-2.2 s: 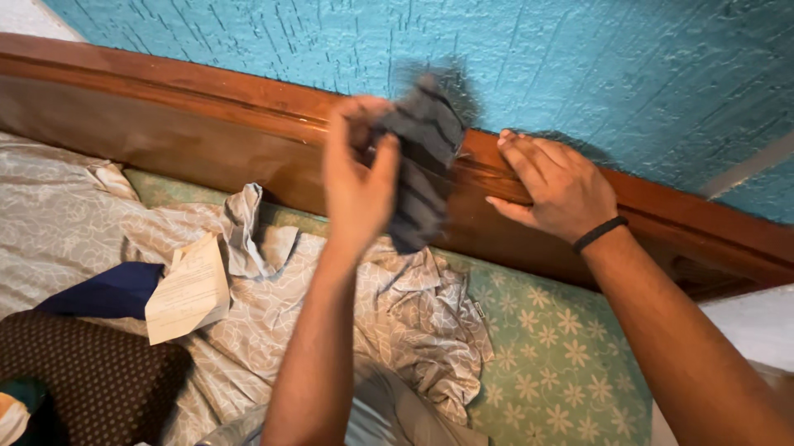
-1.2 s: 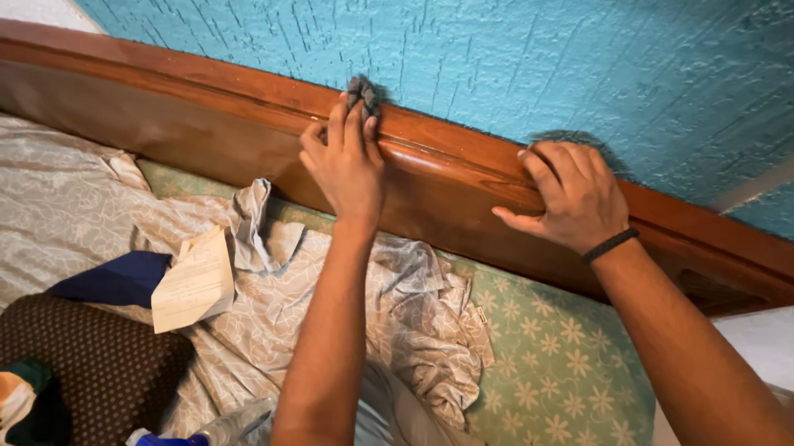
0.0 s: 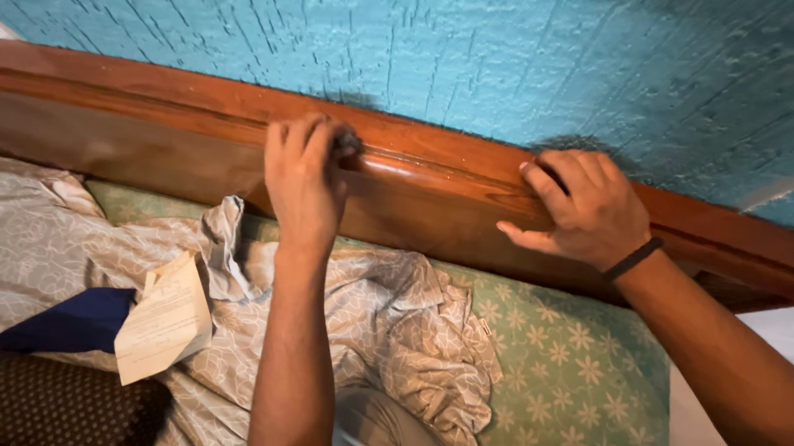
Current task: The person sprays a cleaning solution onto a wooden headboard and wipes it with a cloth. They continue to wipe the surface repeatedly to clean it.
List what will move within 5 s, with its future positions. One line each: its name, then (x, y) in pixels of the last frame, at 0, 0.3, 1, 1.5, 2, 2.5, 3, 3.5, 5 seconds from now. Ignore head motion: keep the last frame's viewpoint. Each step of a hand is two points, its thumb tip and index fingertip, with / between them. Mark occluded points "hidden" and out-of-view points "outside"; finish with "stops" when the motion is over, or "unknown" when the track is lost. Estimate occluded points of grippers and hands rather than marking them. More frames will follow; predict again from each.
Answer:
dark grey striped cloth: (344, 145) (420, 162) (376, 258) (384, 195) (343, 194) (330, 210) (319, 210) (352, 205) (383, 204)
left hand: (335, 149)/(345, 127) (405, 174)/(418, 142) (353, 219)/(339, 221) (392, 198)/(374, 191) (342, 197)/(325, 189) (323, 200)/(299, 194) (318, 205)/(291, 196) (345, 199)/(310, 183) (353, 199)/(317, 178)
right hand: (504, 224)/(532, 168) (502, 223)/(528, 157) (510, 226)/(538, 158) (522, 232)/(498, 189) (523, 229)/(497, 185) (521, 225)/(503, 179) (515, 225)/(501, 174) (515, 224)/(503, 174) (539, 248)/(481, 231)

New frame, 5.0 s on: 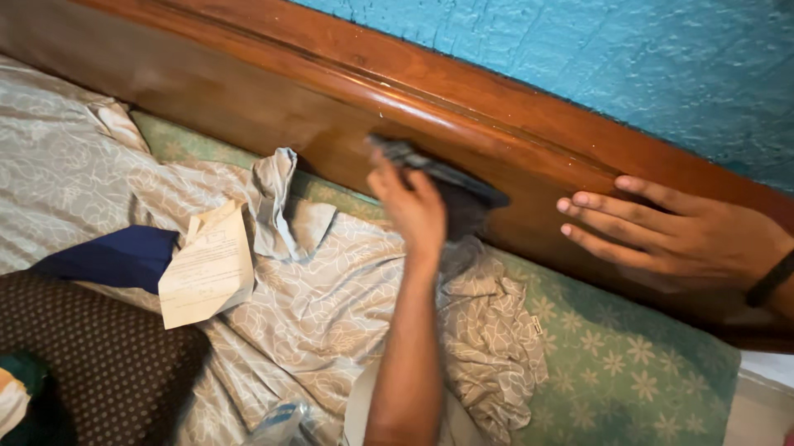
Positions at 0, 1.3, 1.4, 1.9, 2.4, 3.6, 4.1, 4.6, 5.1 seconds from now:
dark grey striped cloth: (444, 188) (425, 183) (426, 179) (453, 190) (467, 206) (415, 204) (472, 212) (495, 211) (489, 207)
left hand: (413, 179)/(379, 153) (416, 173)/(394, 158) (430, 173)/(409, 162) (445, 195)/(433, 167) (458, 220)/(452, 183) (411, 205)/(381, 186) (463, 212)/(431, 199) (482, 212)/(451, 190) (476, 216)/(457, 191)
right hand: (621, 256)/(558, 230) (599, 236)/(587, 204) (599, 235)/(588, 205) (606, 238)/(599, 208) (604, 232)/(592, 202) stops

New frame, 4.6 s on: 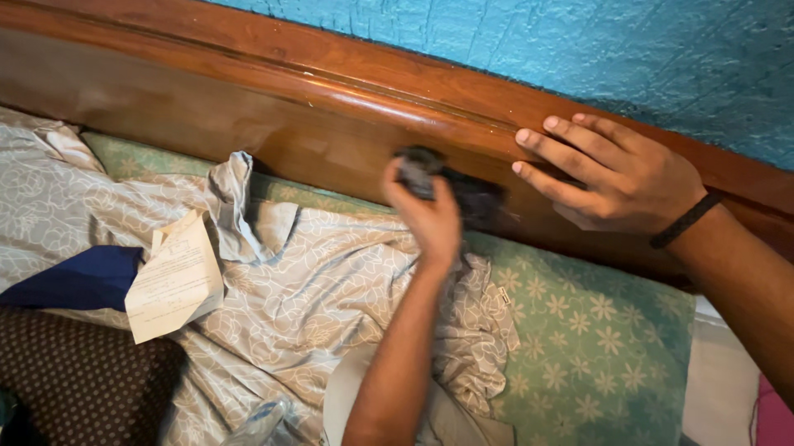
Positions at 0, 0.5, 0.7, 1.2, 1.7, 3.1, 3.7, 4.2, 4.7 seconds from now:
dark grey striped cloth: (447, 183) (440, 180) (365, 185) (405, 166) (421, 184) (445, 177) (476, 180) (544, 206) (505, 198)
left hand: (435, 186)/(401, 167) (430, 191)/(407, 167) (350, 175)/(328, 174) (382, 166)/(363, 152) (404, 180)/(384, 171) (429, 181)/(409, 161) (489, 193)/(473, 175) (534, 223)/(542, 186) (505, 212)/(504, 186)
right hand: (547, 186)/(524, 165) (548, 190)/(523, 164) (544, 187)/(522, 164) (547, 190)/(521, 168) (546, 184)/(518, 163) (563, 184)/(538, 161) (639, 199)/(607, 181) stops

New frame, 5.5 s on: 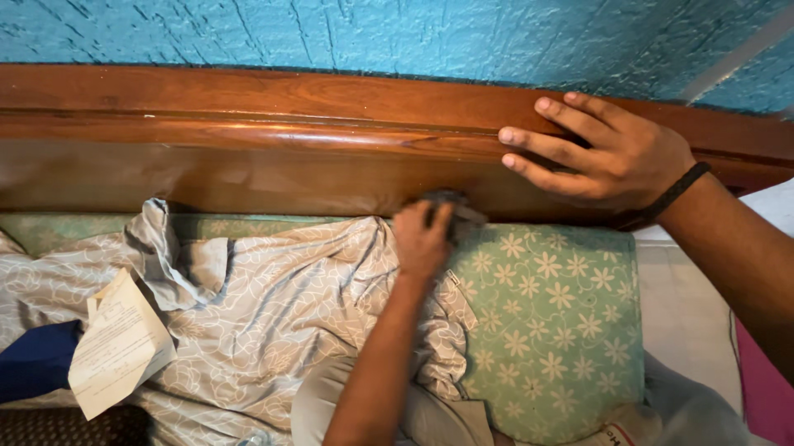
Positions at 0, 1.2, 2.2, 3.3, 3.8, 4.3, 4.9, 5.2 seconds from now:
dark grey striped cloth: (453, 214) (427, 184) (511, 207) (502, 205) (445, 212) (476, 220) (466, 226) (467, 226)
left hand: (450, 226)/(446, 204) (448, 212)/(424, 174) (505, 207)/(505, 193) (492, 228)/(493, 191) (446, 212)/(423, 198) (475, 217)/(461, 206) (464, 225)/(449, 214) (466, 224)/(447, 217)

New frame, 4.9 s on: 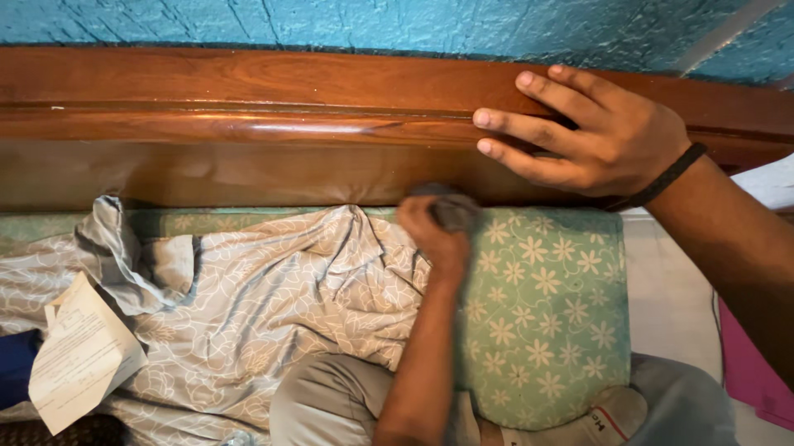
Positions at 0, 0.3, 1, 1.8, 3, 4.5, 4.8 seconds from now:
dark grey striped cloth: (449, 208) (450, 208) (499, 205) (399, 185) (472, 244) (580, 184) (520, 189)
left hand: (447, 207)/(431, 196) (449, 206)/(429, 199) (488, 216)/(486, 187) (402, 185)/(386, 169) (447, 231)/(455, 216) (513, 77)/(500, 63) (513, 81)/(501, 67)
right hand: (521, 147)/(487, 136) (523, 146)/(487, 136) (517, 158)/(484, 139) (518, 150)/(484, 138) (525, 160)/(490, 131) (566, 194)/(562, 195) (491, 190)/(488, 190)

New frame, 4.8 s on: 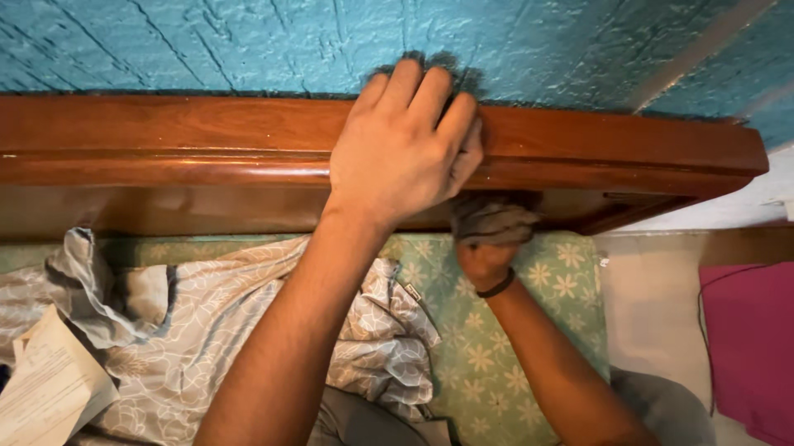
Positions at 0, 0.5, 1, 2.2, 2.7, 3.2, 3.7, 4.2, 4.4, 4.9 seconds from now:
dark grey striped cloth: (494, 223) (494, 209) (477, 201) (546, 211) (571, 211) (578, 225) (577, 227) (572, 222) stops
right hand: (464, 223)/(462, 224) (478, 218)/(482, 214) (486, 205)/(497, 207) (546, 199)/(563, 225) (571, 203)/(590, 227) (589, 208)/(596, 215) (588, 209)/(593, 219) (592, 207)/(590, 225) (586, 207)/(585, 227) (580, 208)/(581, 223)

